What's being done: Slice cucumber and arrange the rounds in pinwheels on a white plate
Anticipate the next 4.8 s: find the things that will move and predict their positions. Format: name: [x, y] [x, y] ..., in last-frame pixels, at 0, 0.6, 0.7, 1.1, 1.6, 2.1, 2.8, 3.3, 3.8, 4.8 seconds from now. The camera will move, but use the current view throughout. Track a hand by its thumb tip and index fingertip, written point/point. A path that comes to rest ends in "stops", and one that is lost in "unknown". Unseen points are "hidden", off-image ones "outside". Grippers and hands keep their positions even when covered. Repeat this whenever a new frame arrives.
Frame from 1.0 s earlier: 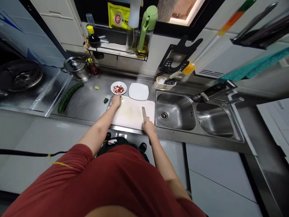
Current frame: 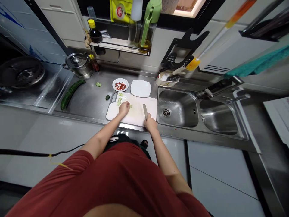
kitchen knife: [146, 112] [135, 113] [135, 113] [134, 113] [135, 111] [135, 112] [134, 112] [134, 111] [134, 112] [144, 114]
right hand: [147, 120]/[148, 117] [139, 120]/[138, 117] [139, 121]/[138, 117] [139, 120]/[138, 117] [139, 118]/[137, 114] [139, 117]/[137, 115] [139, 117]/[137, 115] [139, 116]/[137, 114] [139, 116]/[137, 114] [147, 121]/[147, 119]

